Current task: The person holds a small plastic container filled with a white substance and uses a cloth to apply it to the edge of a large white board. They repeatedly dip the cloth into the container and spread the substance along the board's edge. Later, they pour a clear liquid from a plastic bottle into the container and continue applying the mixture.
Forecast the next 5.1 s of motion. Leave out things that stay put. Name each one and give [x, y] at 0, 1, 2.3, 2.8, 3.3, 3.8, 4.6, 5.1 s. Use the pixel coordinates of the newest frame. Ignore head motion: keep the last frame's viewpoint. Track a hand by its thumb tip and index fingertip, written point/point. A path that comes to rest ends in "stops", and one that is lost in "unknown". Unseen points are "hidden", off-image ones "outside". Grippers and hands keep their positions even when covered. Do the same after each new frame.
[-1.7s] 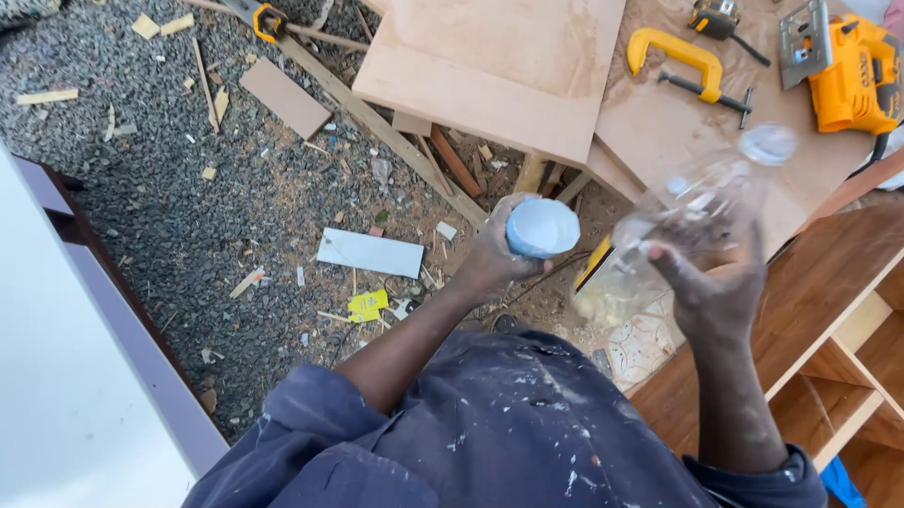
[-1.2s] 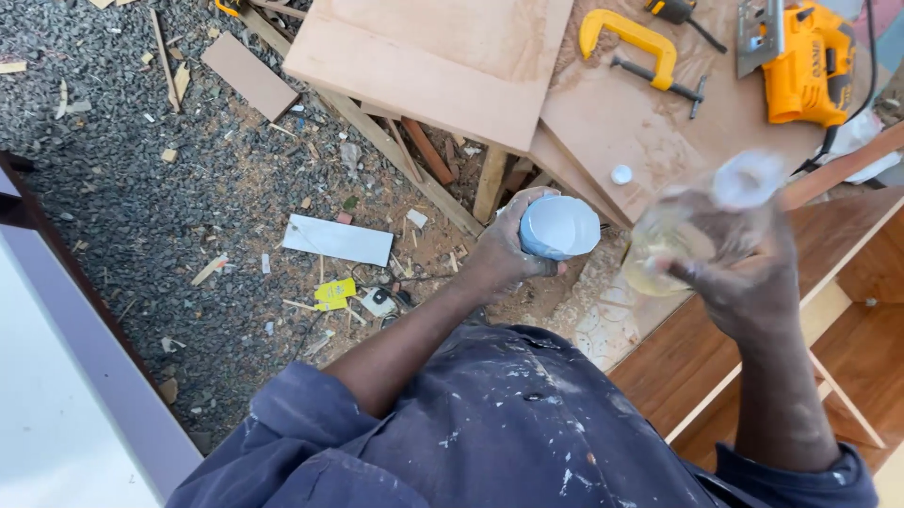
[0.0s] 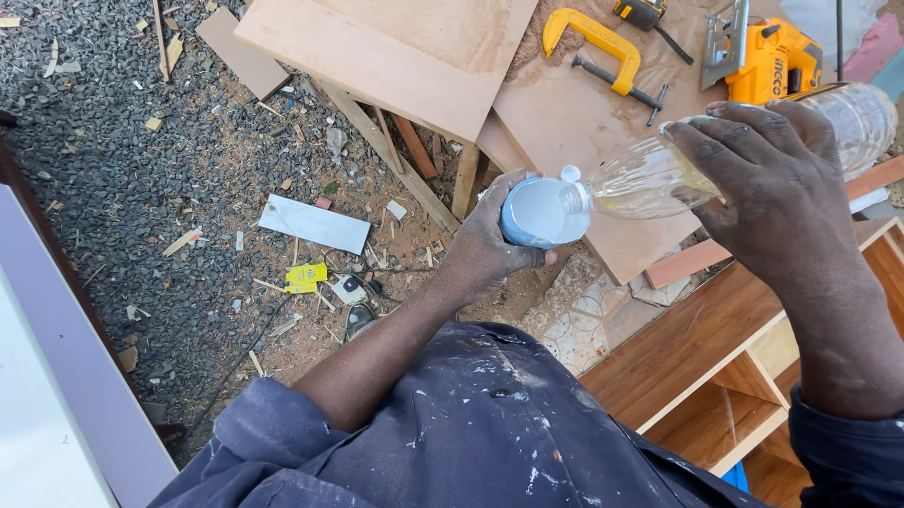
small blue plastic container: [545, 213] [548, 210] [518, 180] [503, 191] [500, 227] [490, 235] [479, 255] [487, 252]
clear plastic bottle with yellow label: [742, 152] [766, 126] [635, 196] [474, 302] [467, 340] [470, 333] stops
white bottle cap: [571, 174] [571, 174] [571, 174] [571, 174] [571, 174] [561, 166] [502, 314] [519, 315]
left hand: [559, 262]/[537, 177] [562, 257]/[538, 175] [543, 223]/[510, 148] [517, 229]/[494, 159] [522, 269]/[503, 200] [507, 275]/[486, 210] [490, 291]/[476, 233] [495, 289]/[486, 231]
right hand: [674, 182]/[671, 130] [722, 134]/[683, 120] [635, 222]/[651, 160] [478, 320]/[487, 251] [579, 185]/[580, 147] [562, 174]/[568, 153] [535, 323]/[498, 312] [517, 330]/[541, 303]

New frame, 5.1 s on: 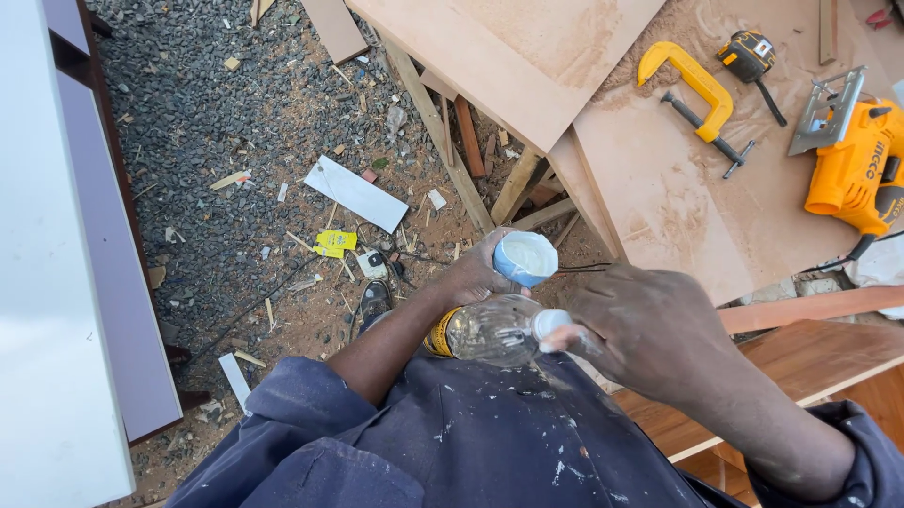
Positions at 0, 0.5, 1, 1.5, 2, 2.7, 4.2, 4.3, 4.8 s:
small blue plastic container: [525, 258] [523, 254] [521, 250] [530, 249] [550, 212] [517, 311] outside outside outside
clear plastic bottle with yellow label: [490, 332] [488, 326] [490, 316] [494, 316] [557, 307] [528, 404] outside outside hidden
white bottle cap: [552, 326] [559, 318] [569, 297] [574, 305] [619, 328] [529, 461] outside outside hidden
left hand: [525, 296]/[529, 238] [524, 291]/[524, 235] [518, 281]/[513, 228] [533, 283]/[528, 227] [558, 252]/[547, 182] [494, 351]/[545, 290] outside outside outside
right hand: [548, 339]/[575, 319] [561, 359]/[546, 285] [555, 309]/[567, 283] [555, 315]/[576, 292] [579, 328]/[598, 300] [521, 429]/[551, 444] outside outside outside

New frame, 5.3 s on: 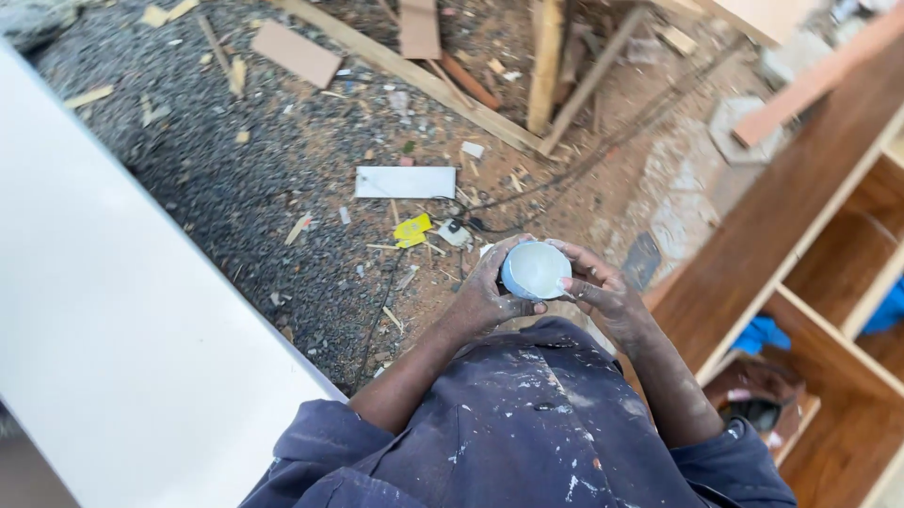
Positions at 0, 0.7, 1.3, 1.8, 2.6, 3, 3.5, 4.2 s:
small blue plastic container: [537, 271] [460, 174] [452, 137] [453, 151] [463, 152] [460, 163] stops
small white cloth swab: hidden [418, 205] [414, 205] [444, 237] [447, 241] [444, 245] [446, 241] [439, 233]
left hand: [545, 310]/[525, 239] [461, 223]/[406, 186] [451, 216]/[398, 193] [460, 218]/[429, 220] [437, 224]/[438, 217] [429, 231]/[427, 220] [435, 234]/[429, 219] [445, 219]/[418, 215]
right hand: [559, 280]/[552, 240] [485, 156]/[459, 144] [470, 105]/[439, 111] [465, 120]/[435, 128] [472, 119]/[441, 134] [468, 130]/[439, 145] [474, 129]/[442, 141] [462, 122]/[440, 137]

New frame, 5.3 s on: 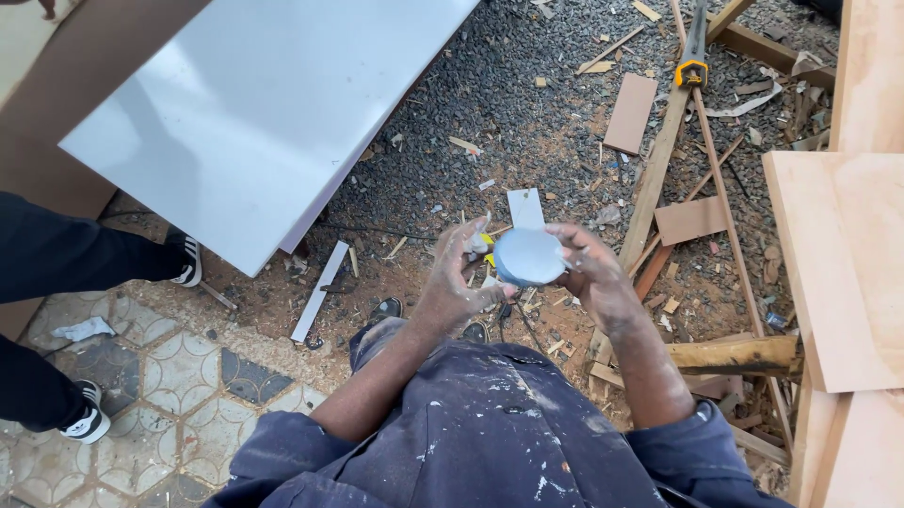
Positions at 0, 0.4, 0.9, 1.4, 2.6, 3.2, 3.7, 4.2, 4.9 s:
small blue plastic container: [528, 257] [538, 246] [534, 264] [546, 263] [533, 257] [518, 273] [543, 303] [537, 289] [531, 263]
small white cloth swab: [475, 246] [478, 244] [484, 247] [487, 249] [482, 242] hidden hidden [581, 215] [543, 259]
left hand: [518, 291]/[483, 216] [526, 300]/[485, 218] [529, 307]/[485, 219] [533, 316]/[490, 224] [540, 304]/[492, 217] [545, 315]/[512, 239] [557, 351]/[547, 269] [556, 335]/[537, 255] [552, 304]/[523, 231]
right hand: [564, 250]/[546, 228] [573, 243]/[558, 221] [571, 260]/[556, 238] [581, 257]/[565, 236] [569, 259]/[560, 237] [557, 245]/[539, 267] [545, 253]/[535, 257] [578, 224]/[582, 210] [563, 260]/[549, 258]

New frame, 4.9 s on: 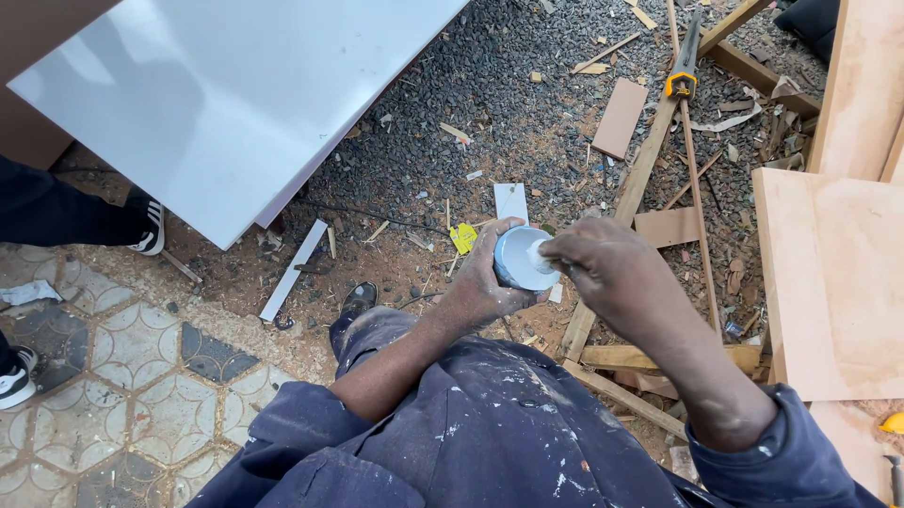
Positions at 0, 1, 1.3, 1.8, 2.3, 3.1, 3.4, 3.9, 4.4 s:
small blue plastic container: [527, 258] [527, 254] [530, 253] [530, 253] [526, 252] [349, 186] [301, 150] [289, 82] [217, 160]
small white cloth swab: [542, 255] [539, 259] [541, 251] [543, 265] [532, 276] [518, 199] [444, 178] [349, 164] [310, 216]
left hand: [545, 302]/[521, 225] [543, 291]/[518, 219] [544, 285]/[519, 216] [543, 284]/[522, 217] [540, 286]/[525, 217] [384, 201]/[323, 161] [333, 169]/[288, 132] [309, 107]/[281, 62] [245, 176]/[201, 146]
right hand: [563, 259]/[549, 255] [562, 257]/[537, 247] [551, 256]/[548, 242] [564, 258]/[549, 255] [537, 256]/[528, 269] [530, 198]/[528, 190] [444, 180]/[450, 174] [348, 164]/[355, 162] [308, 217]/[313, 215]

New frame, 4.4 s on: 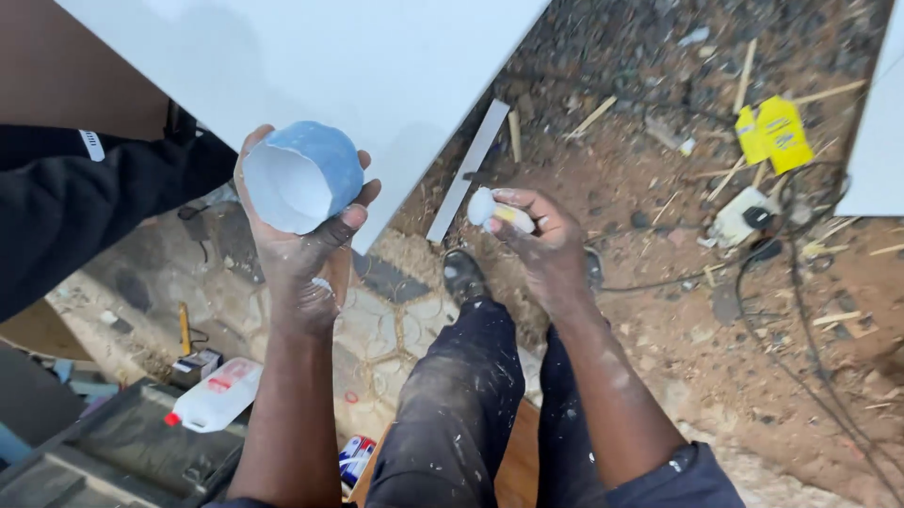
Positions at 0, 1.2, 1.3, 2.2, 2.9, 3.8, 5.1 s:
small blue plastic container: [301, 176] [265, 208] [272, 211] [301, 190] [370, 197] [548, 230] [620, 236]
small white cloth swab: [493, 210] [373, 279] [379, 286] [465, 161] [478, 250] [563, 243] [644, 265]
left hand: [361, 213]/[264, 135] [310, 249]/[240, 157] [318, 254]/[246, 161] [354, 232]/[274, 137] [402, 244]/[337, 151] [565, 260]/[537, 180] [586, 279]/[605, 186]
right hand: [490, 222]/[498, 199] [367, 289]/[374, 274] [373, 296]/[382, 282] [459, 153]/[469, 163] [461, 264]/[474, 245] [606, 260]/[552, 232] [680, 251]/[659, 240]

